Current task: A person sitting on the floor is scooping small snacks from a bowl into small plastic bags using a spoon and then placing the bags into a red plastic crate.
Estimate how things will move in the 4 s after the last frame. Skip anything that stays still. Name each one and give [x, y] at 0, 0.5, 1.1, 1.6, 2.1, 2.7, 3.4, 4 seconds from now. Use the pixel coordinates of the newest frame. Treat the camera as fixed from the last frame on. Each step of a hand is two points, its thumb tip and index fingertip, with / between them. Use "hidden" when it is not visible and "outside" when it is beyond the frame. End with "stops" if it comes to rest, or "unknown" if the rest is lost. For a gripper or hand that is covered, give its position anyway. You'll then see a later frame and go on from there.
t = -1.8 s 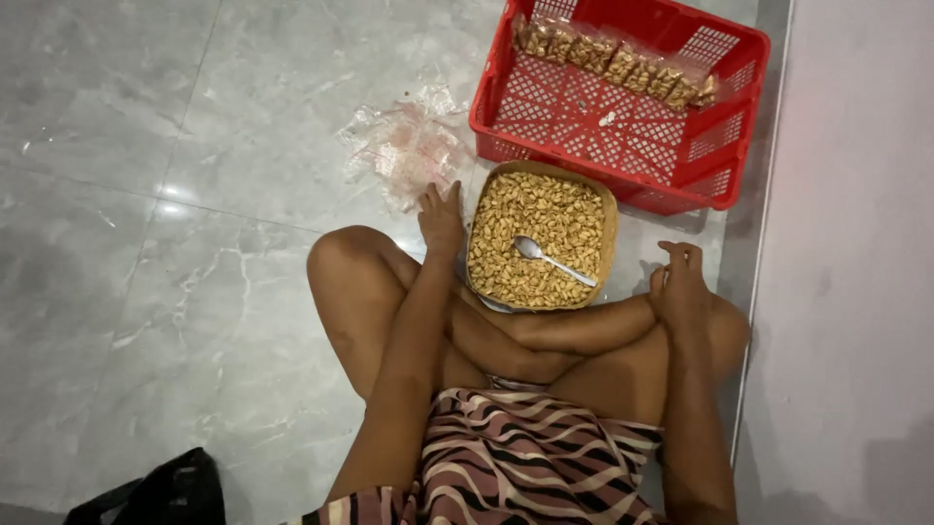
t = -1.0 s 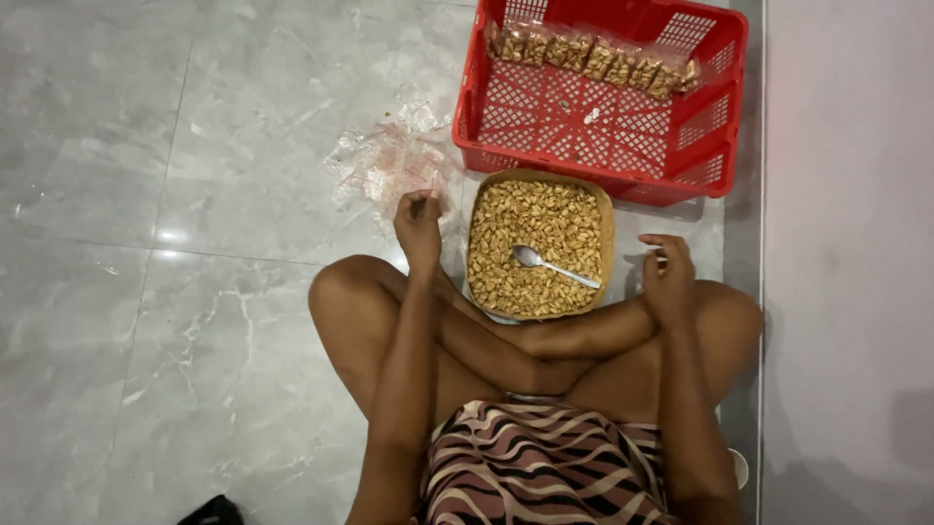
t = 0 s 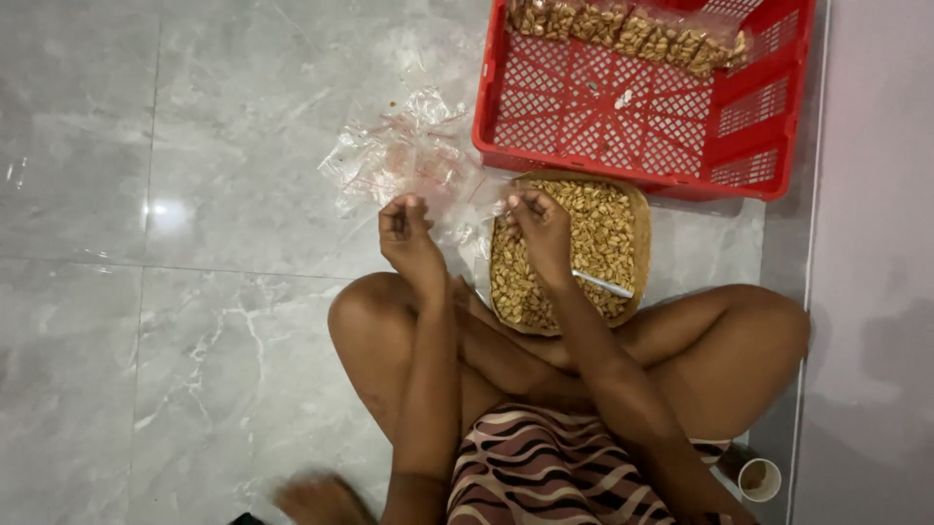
small clear plastic bag: [485, 211] [513, 215] [555, 224] [563, 227] [564, 233] [563, 236] [568, 234] [554, 232]
left hand: [414, 199]/[411, 199] [491, 201]/[495, 204] [526, 220]/[525, 214] [566, 238]/[567, 233] [559, 244]/[564, 241] [564, 238]/[549, 224] [568, 254]/[577, 217] [580, 246]/[561, 205]
right hand: [514, 199]/[512, 197] [537, 212]/[529, 207] [582, 231]/[580, 229] [569, 236]/[572, 239] [570, 245]/[569, 245] [576, 245]/[573, 241] [578, 240]/[580, 238] [591, 263]/[588, 258]

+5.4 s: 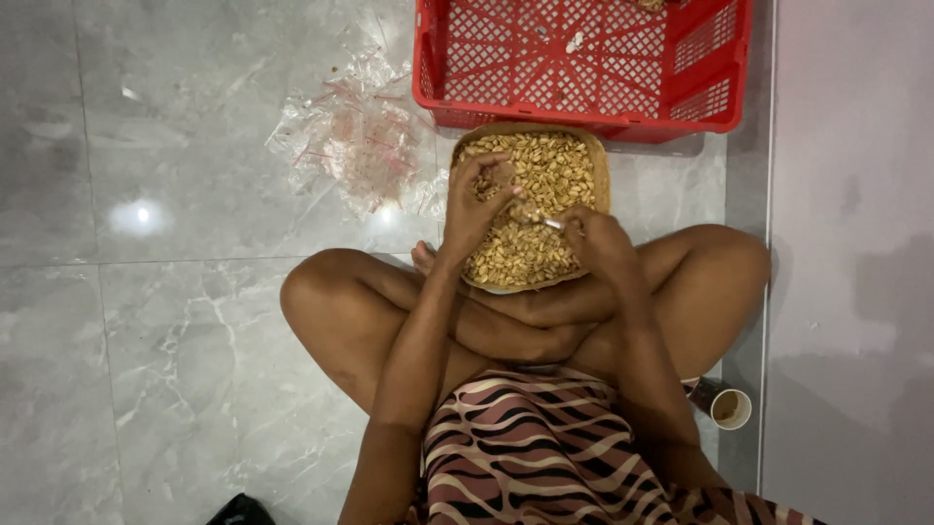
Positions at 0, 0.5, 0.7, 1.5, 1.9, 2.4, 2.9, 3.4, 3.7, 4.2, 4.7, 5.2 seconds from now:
metal spoon: [549, 222] [573, 182] [559, 177] [548, 230] [569, 189] [554, 179] [571, 188] [550, 230] [576, 188] [562, 178] [580, 170] [576, 180]
small clear plastic bag: [498, 181] [512, 190] [517, 189] [503, 189] [510, 191] [515, 193] [510, 189] [495, 180] [504, 188] [511, 193] [504, 189] [525, 219]
left hand: [524, 190]/[507, 157] [531, 196]/[520, 168] [530, 196]/[515, 172] [529, 188]/[517, 164] [529, 194]/[517, 167] [530, 198]/[514, 173] [525, 189]/[516, 161] [513, 184]/[504, 155] [521, 194]/[518, 164] [528, 199]/[521, 169] [510, 180]/[504, 152] [531, 220]/[538, 197]
right hand: [565, 229]/[560, 220] [589, 196]/[584, 186] [585, 198]/[579, 187] [560, 232]/[553, 228] [592, 208]/[585, 198] [580, 199]/[572, 189] [592, 204]/[584, 198] [566, 232]/[559, 226] [598, 207]/[591, 197] [588, 197]/[578, 186] [591, 195]/[586, 184] [580, 178]/[583, 164]

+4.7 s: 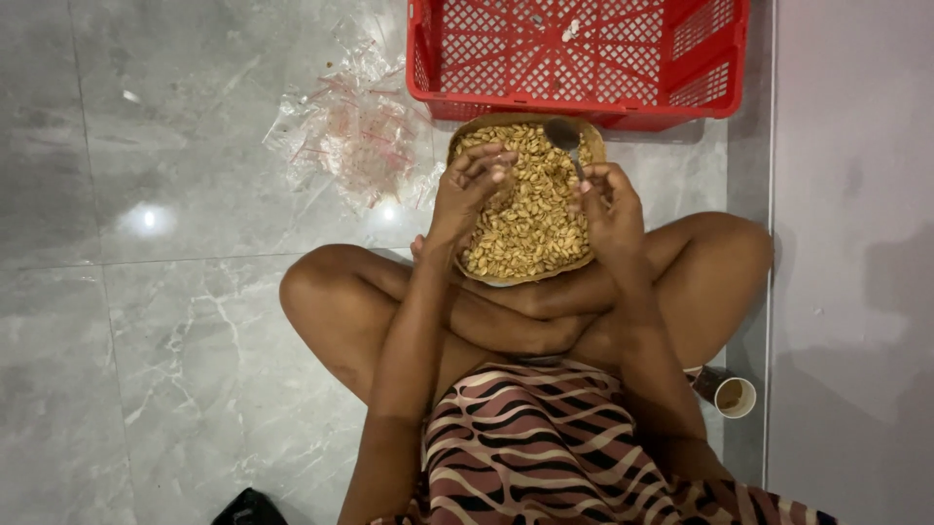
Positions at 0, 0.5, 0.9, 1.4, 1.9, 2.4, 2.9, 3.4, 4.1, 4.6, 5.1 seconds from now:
metal spoon: [575, 159] [573, 168] [563, 166] [535, 172] [554, 158] [573, 167] [548, 217] [558, 172] [536, 210] stops
small clear plastic bag: [499, 179] [520, 210] [520, 214] [521, 222] [522, 221] [504, 194] [497, 187] [512, 192] [503, 192] [530, 200] [524, 201]
left hand: [505, 171]/[499, 142] [526, 210]/[533, 187] [526, 215]/[532, 200] [528, 214]/[540, 199] [528, 204]/[541, 196] [486, 159]/[518, 155] [475, 152]/[513, 153] [497, 168]/[520, 177] [487, 159]/[520, 150] [528, 186]/[536, 184] [524, 180]/[525, 178]
right hand: [588, 184]/[582, 173] [574, 166]/[576, 152] [566, 165]/[566, 154] [531, 191]/[536, 175] [549, 170]/[556, 162] [571, 184]/[572, 187] [555, 224]/[555, 223] [579, 192]/[568, 183] [559, 202]/[563, 195] [541, 188]/[543, 184] [535, 185]/[537, 179]

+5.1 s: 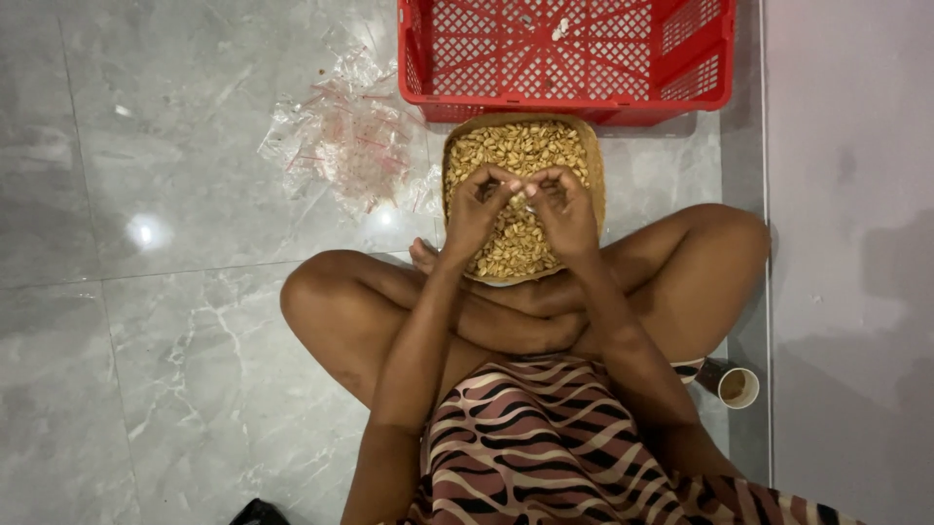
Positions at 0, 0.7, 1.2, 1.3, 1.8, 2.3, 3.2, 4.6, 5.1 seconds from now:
left hand: [519, 179]/[520, 177] [515, 184]/[513, 176] [521, 192]/[519, 182] [522, 193]/[518, 183] [520, 185]/[521, 181] [520, 185]/[518, 176] [513, 181]/[515, 178] [529, 204]/[516, 189] [521, 194]/[512, 184]
right hand: [530, 184]/[532, 178] [515, 196]/[520, 185] [521, 191]/[522, 183] [519, 192]/[522, 183] [533, 175]/[530, 177] [531, 179]/[531, 176] [524, 175]/[524, 171] [529, 185]/[531, 183] [531, 186]/[534, 191]

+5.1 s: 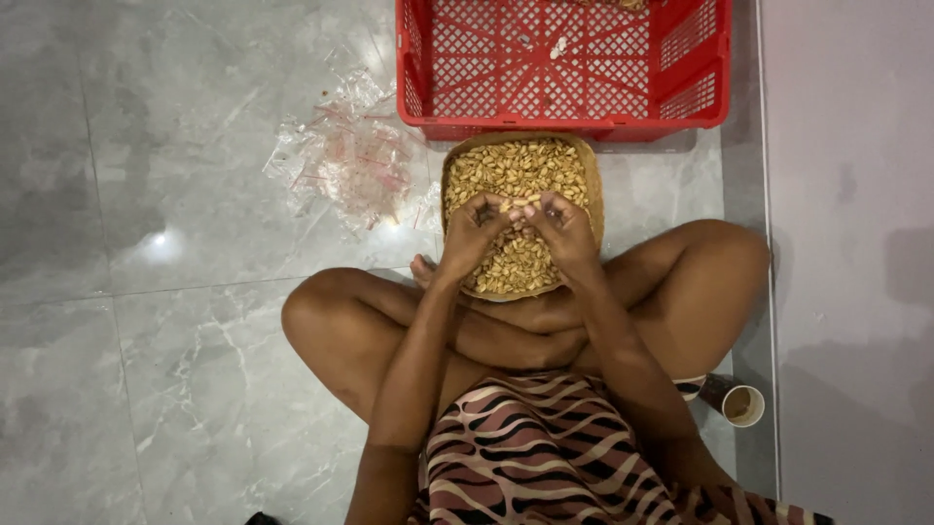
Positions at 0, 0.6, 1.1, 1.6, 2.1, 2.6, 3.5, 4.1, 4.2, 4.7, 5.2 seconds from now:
left hand: [517, 213]/[508, 203] [513, 214]/[507, 212] [507, 211]/[496, 181] [521, 211]/[514, 196] [481, 185]/[502, 201] [520, 214]/[516, 192] [505, 198]/[499, 193] [517, 210]/[507, 204] [516, 210]/[507, 204] [508, 208]/[508, 191] [515, 208]/[514, 199]
right hand: [526, 205]/[530, 210] [521, 206]/[528, 214] [545, 210]/[541, 174] [519, 206]/[520, 200] [521, 209]/[523, 193] [529, 207]/[530, 201] [519, 205]/[523, 209] [521, 207]/[525, 208] [521, 208]/[527, 208] [526, 233]/[533, 176] [521, 206]/[523, 204]

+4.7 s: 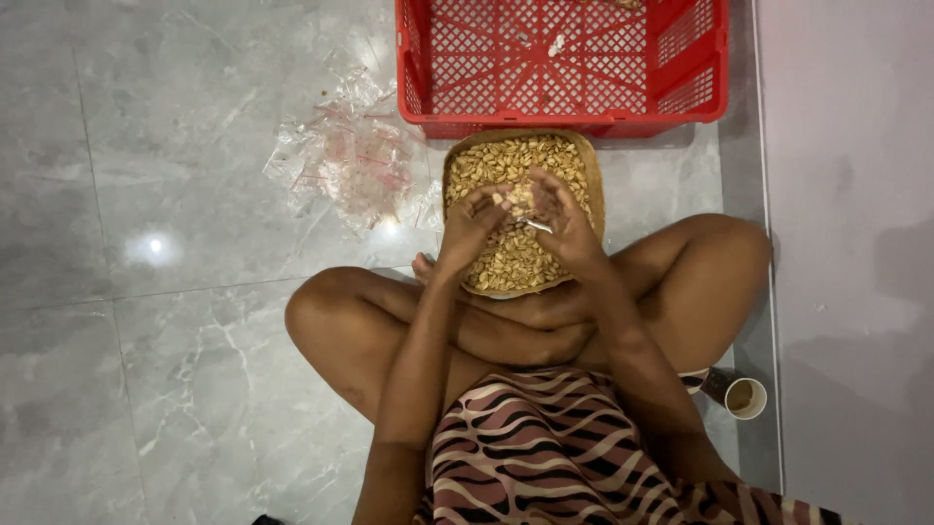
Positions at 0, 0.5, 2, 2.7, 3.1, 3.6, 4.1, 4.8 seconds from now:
left hand: [510, 205]/[510, 188] [516, 205]/[515, 196] [514, 207]/[509, 196] [513, 209]/[508, 182] [521, 211]/[515, 196] [510, 194]/[516, 196] [518, 206]/[513, 183] [491, 185]/[512, 196]
right hand: [529, 230]/[535, 172] [522, 203]/[525, 201] [522, 205]/[521, 201] [542, 218]/[534, 183] [524, 205]/[528, 202] [530, 204]/[531, 202] [547, 198]/[537, 180] [524, 208]/[526, 195]

